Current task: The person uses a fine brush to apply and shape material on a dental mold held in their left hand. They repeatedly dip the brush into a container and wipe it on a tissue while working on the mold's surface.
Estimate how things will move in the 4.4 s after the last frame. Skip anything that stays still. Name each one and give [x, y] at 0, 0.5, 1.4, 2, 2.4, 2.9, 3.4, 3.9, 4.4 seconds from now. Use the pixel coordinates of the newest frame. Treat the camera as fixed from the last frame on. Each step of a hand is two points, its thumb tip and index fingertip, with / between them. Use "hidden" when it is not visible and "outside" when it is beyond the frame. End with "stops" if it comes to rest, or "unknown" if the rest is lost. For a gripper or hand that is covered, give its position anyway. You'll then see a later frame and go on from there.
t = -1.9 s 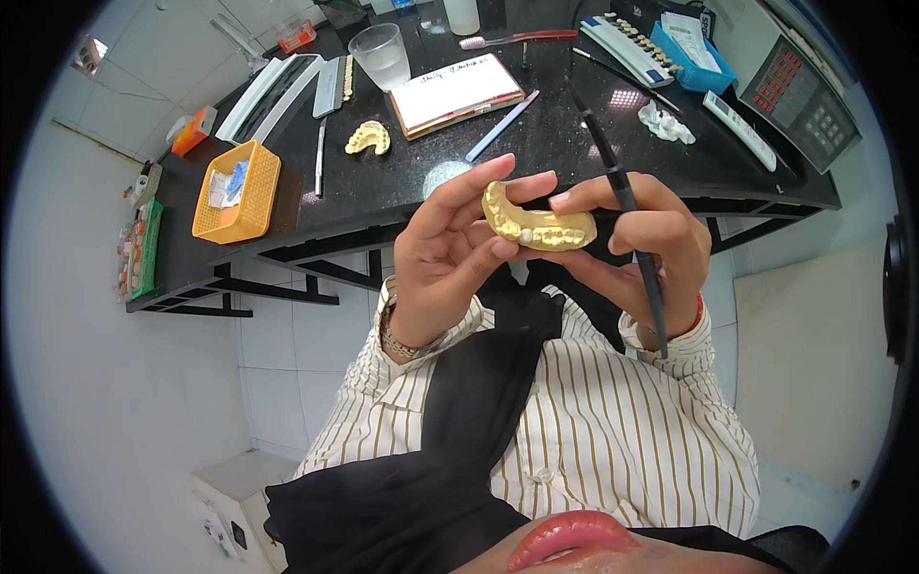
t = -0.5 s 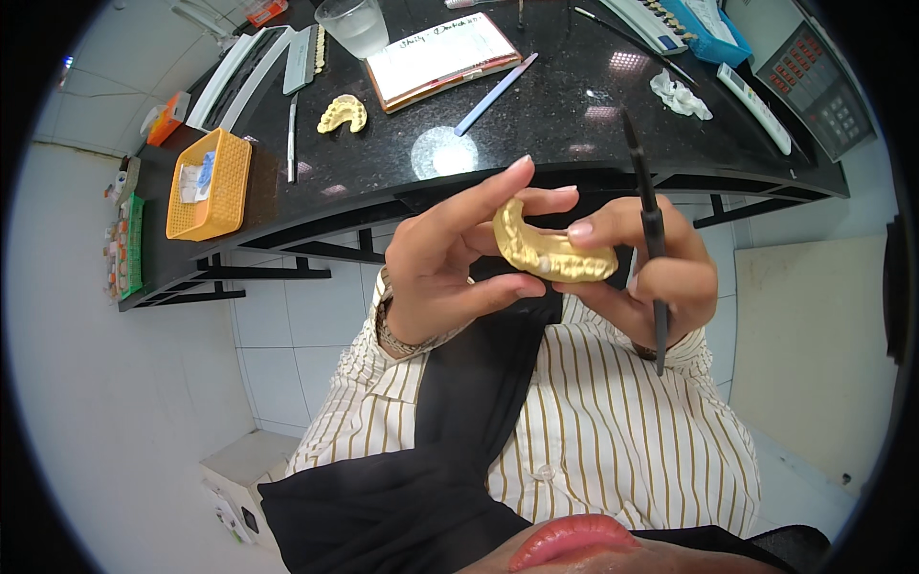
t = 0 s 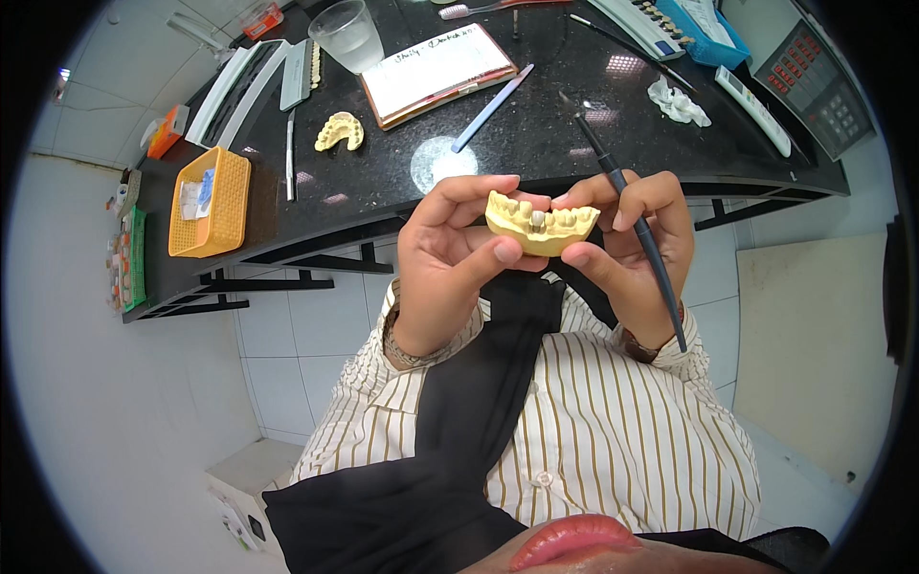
yellow dental mold with a single crown: [540, 228] [540, 233] [534, 255] [535, 268] [532, 249] [543, 218] [592, 159] [721, 12] [711, 31]
fine brush with dark blue handle: [639, 227] [640, 228] [631, 236] [635, 243] [631, 256] [639, 248] [682, 223] [742, 46] [724, 43]
left hand: [513, 242]/[503, 175] [510, 245]/[502, 183] [526, 281]/[530, 227] [523, 300]/[527, 239] [512, 275]/[504, 197] [529, 234]/[516, 165] [530, 199]/[504, 121] [332, 175]/[302, 155] [327, 169]/[297, 150]
right hand: [563, 256]/[621, 219] [555, 269]/[615, 234] [559, 286]/[613, 254] [551, 301]/[612, 274] [550, 281]/[603, 267] [569, 254]/[610, 231] [617, 202]/[651, 191] [721, 21]/[738, 23] [709, 38]/[720, 29]

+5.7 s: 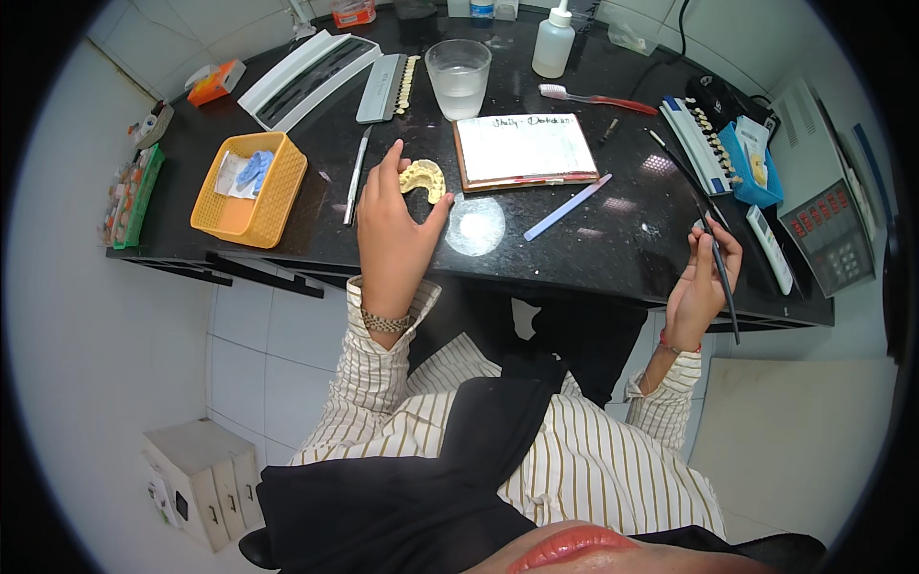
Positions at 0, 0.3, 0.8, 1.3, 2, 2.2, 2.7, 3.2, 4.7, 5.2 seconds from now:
yellow dental mold with several front crowns: [424, 177] [429, 184] [430, 188] [448, 205] [453, 207] [454, 208] [455, 208] hidden [454, 209] [454, 210]
fine brush with dark blue handle: [719, 267] [733, 260] [738, 271] [561, 209] [523, 214] [524, 213] [521, 225] [514, 229] [503, 241] [509, 240]
left hand: [448, 197]/[403, 147] [455, 209]/[406, 148] [456, 212]/[407, 147] [465, 233]/[440, 178] unknown
right hand: [710, 238]/[714, 228] [715, 240]/[721, 232] [726, 251]/[729, 245] [508, 212]/[531, 188] [484, 216]/[498, 195] [485, 215]/[499, 194] [483, 222]/[491, 202] [480, 220]/[486, 202] [472, 227]/[480, 210] [473, 226]/[481, 210]

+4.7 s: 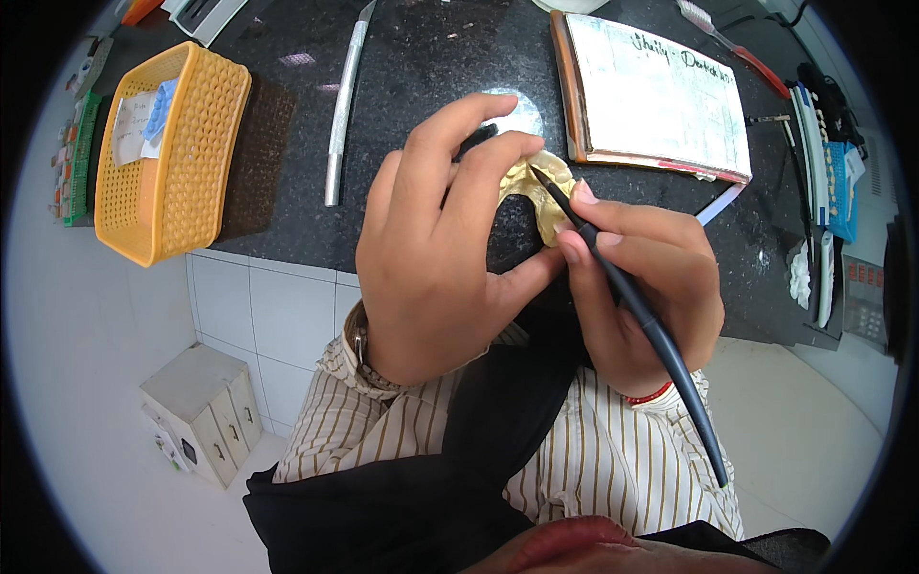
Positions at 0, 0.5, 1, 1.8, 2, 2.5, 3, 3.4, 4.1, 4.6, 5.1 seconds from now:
yellow dental mold with several front crowns: [541, 185] [541, 187] [540, 188] [584, 271] [641, 440] [717, 458] [691, 318] [675, 292] [672, 273] [677, 285] [686, 287]
fine brush with dark blue handle: [643, 311] [653, 313] [654, 312] [799, 346] [770, 406] [775, 446] [718, 378] [735, 381] hidden hidden hidden
left hand: [528, 225]/[526, 149] [523, 229]/[526, 149] [526, 226]/[525, 148] [569, 332]/[521, 70] [590, 512]/[709, 67] [681, 499]/[796, 325] [656, 326]/[703, 282] [654, 314]/[687, 267] [657, 303]/[686, 255] [660, 312]/[693, 269] [667, 309]/[700, 264]
right hand: [577, 239]/[617, 237] [580, 238]/[616, 234] [586, 237]/[618, 233] [816, 392]/[806, 274] [669, 439]/[746, 425] [711, 455]/[757, 464] [693, 345]/[723, 346] [726, 357]/[737, 315] unknown

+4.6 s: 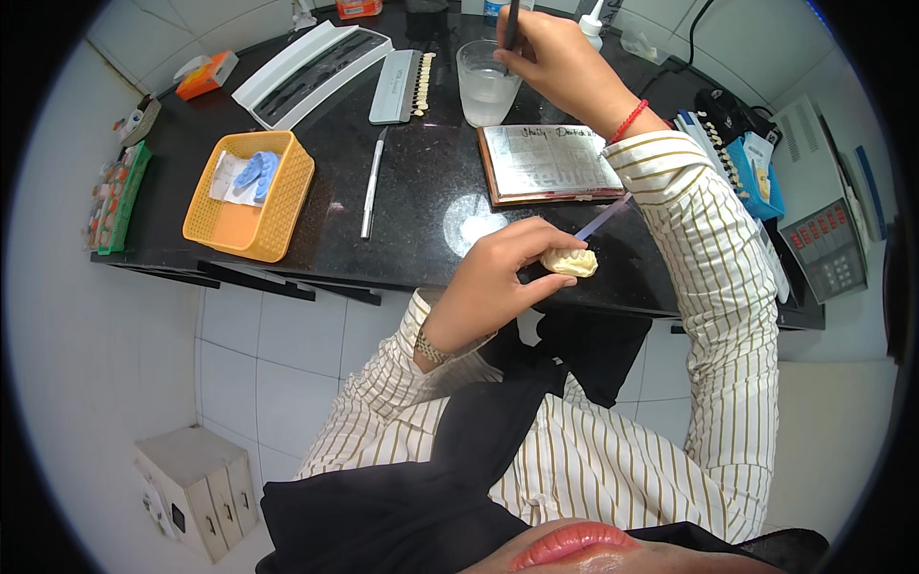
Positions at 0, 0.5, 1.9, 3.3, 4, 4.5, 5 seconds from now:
fine brush with dark blue handle: [513, 26] [779, 183] [657, 253] [654, 267] stops
left hand: [566, 282]/[577, 248] [570, 280]/[582, 244] [559, 293]/[561, 252] stops
right hand: [504, 47]/[513, 32] [771, 170]/[765, 164] [625, 258]/[646, 242] [613, 273]/[649, 257] stops

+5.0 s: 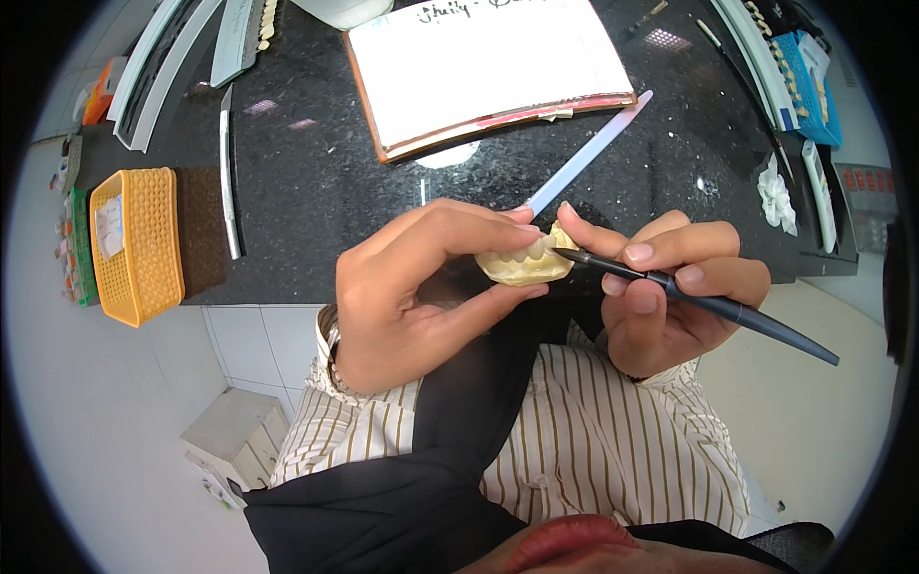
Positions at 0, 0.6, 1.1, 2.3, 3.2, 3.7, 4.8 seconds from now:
yellow dental mold with several front crowns: [527, 260] [526, 260] [525, 260] [518, 215] [528, 235] [531, 247] [534, 249]
fine brush with dark blue handle: [698, 296] [697, 302] [697, 304] [811, 292] [710, 296] [657, 342] [651, 345]
right hand: [613, 285]/[689, 268] [616, 293]/[688, 272] [625, 291]/[695, 271] [807, 242]/[801, 246] [655, 275]/[694, 261] [596, 303]/[638, 310] [599, 313]/[634, 314]

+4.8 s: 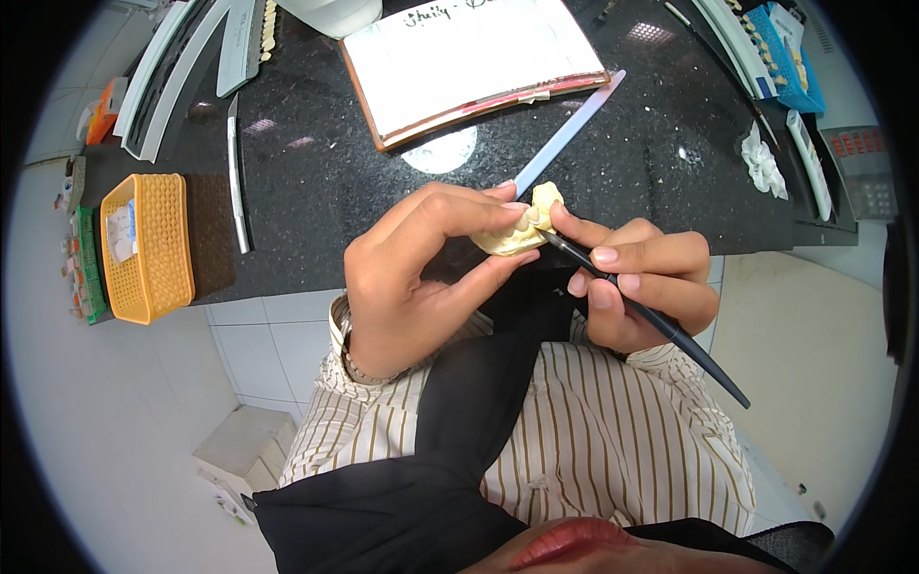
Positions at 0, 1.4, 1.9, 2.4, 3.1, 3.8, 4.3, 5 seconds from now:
yellow dental mold with several front crowns: [520, 227] [521, 225] [519, 226] [524, 244] [524, 248] [523, 249] [523, 248] [519, 239]
fine brush with dark blue handle: [643, 309] [636, 321] [630, 320] [694, 206] [688, 183] [685, 182] [685, 184] [677, 242]
left hand: [527, 258]/[508, 213] [526, 252]/[504, 215] [517, 260]/[500, 215] [519, 281]/[503, 225] [523, 281]/[518, 222] [525, 281]/[514, 224] [523, 282]/[518, 223] [517, 279]/[499, 223]
right hand: [588, 282]/[622, 279] [570, 281]/[602, 283] [562, 283]/[598, 283] [682, 215]/[669, 189] [650, 203]/[640, 182] [651, 199]/[639, 180] [649, 202]/[638, 184] [627, 252]/[654, 222]

